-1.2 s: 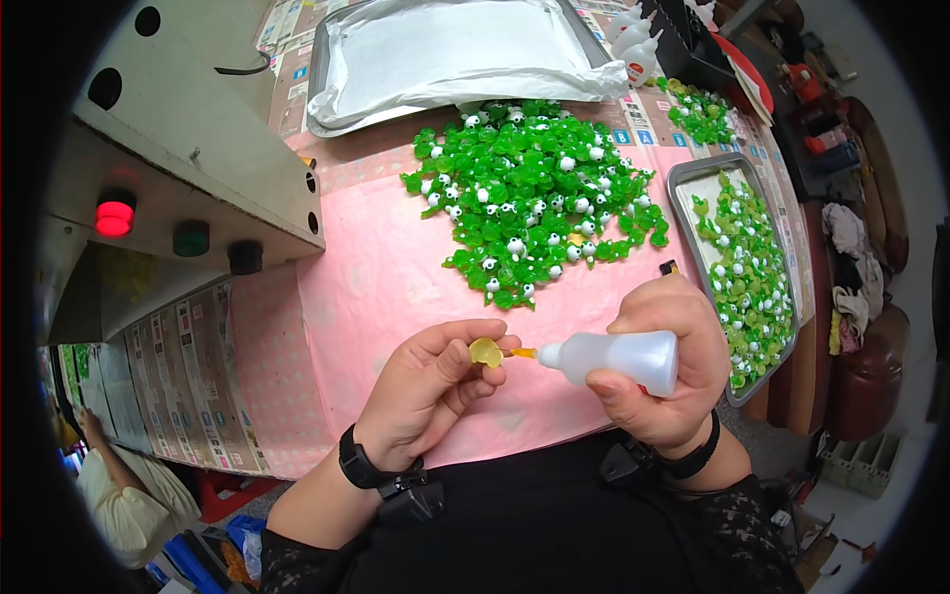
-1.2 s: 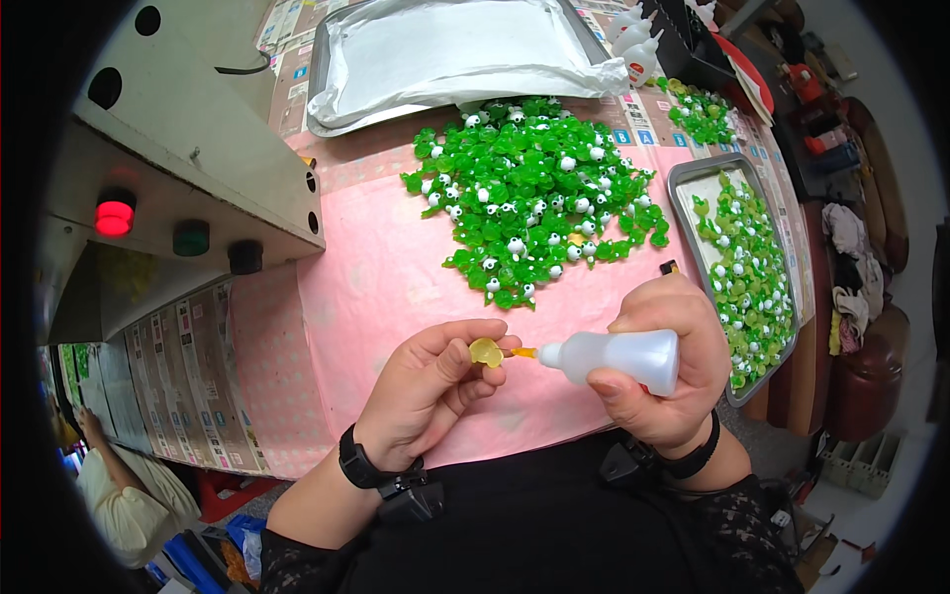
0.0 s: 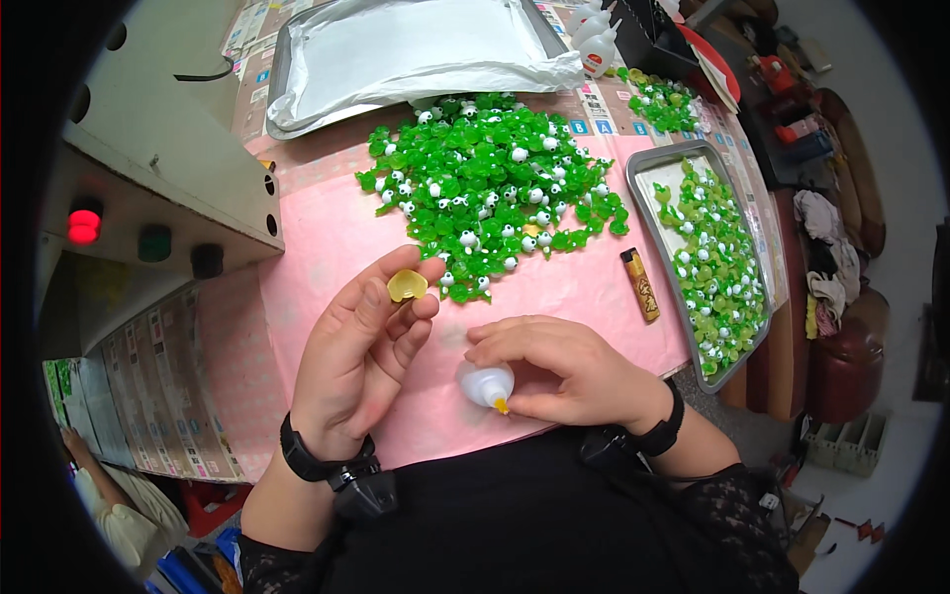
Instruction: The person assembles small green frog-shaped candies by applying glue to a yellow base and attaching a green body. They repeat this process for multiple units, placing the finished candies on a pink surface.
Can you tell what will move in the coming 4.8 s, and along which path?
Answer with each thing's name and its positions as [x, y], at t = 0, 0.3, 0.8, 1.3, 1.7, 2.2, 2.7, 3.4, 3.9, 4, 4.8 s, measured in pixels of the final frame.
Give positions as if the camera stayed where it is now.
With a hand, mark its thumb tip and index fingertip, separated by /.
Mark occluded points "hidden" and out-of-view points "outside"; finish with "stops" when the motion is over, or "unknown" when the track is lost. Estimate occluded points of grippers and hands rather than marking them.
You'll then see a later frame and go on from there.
translucent yellow shell base: [407, 285] [420, 289] [425, 294] [429, 295] [445, 303] [459, 309] [452, 305] hidden hidden hidden hidden
green frog body with white ball: [555, 239] [561, 240] [551, 249] [540, 257] [530, 264] [451, 308] [444, 306] [471, 333] [471, 340] stops
left hand: [363, 280]/[409, 254] [381, 281]/[423, 261] [387, 284]/[427, 264] [392, 288]/[431, 266] [421, 303]/[445, 271] [452, 323]/[458, 274] [439, 309]/[445, 263] [465, 347]/[454, 332] [465, 357]/[454, 344] stops
right hand: [510, 393]/[491, 351] [573, 259]/[573, 235] [566, 250]/[573, 235] [533, 281]/[544, 271] [552, 283]/[551, 264] [488, 332]/[493, 315] [474, 334]/[473, 305] [486, 354]/[487, 328] [492, 360]/[486, 337] stops

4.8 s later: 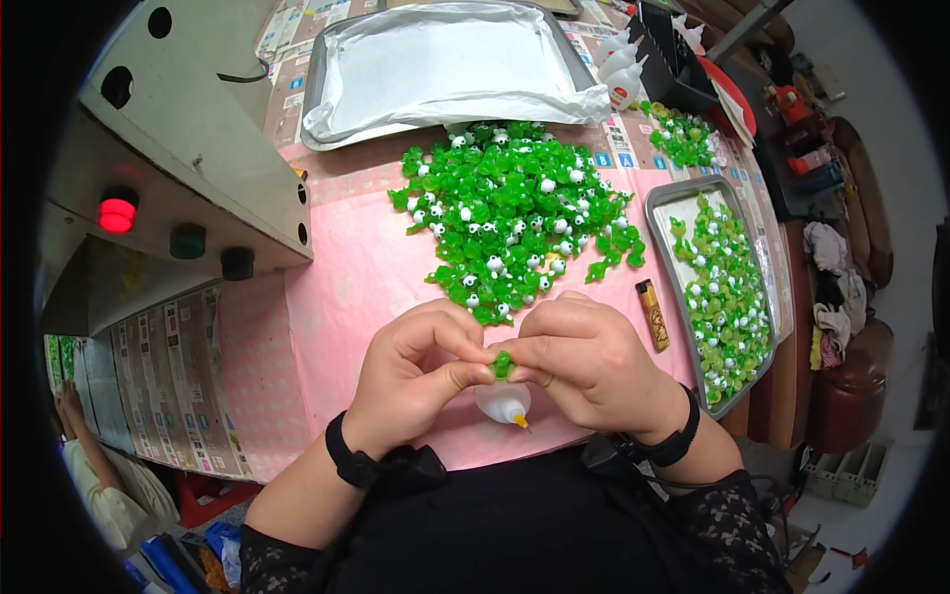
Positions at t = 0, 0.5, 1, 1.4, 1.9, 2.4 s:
green frog body with white ball: [502, 364] [502, 364] [500, 352] [500, 361] [538, 313] hidden
left hand: [492, 378]/[478, 369] [492, 377]/[478, 370] [490, 364]/[476, 351] [489, 377]/[476, 365] [463, 320]/[463, 303] [200, 317]/[189, 297]
right hand: [517, 378]/[509, 361] [516, 377]/[515, 361] [507, 373]/[502, 343] [507, 379]/[502, 351] [554, 330]/[547, 305] [717, 280]/[724, 258]

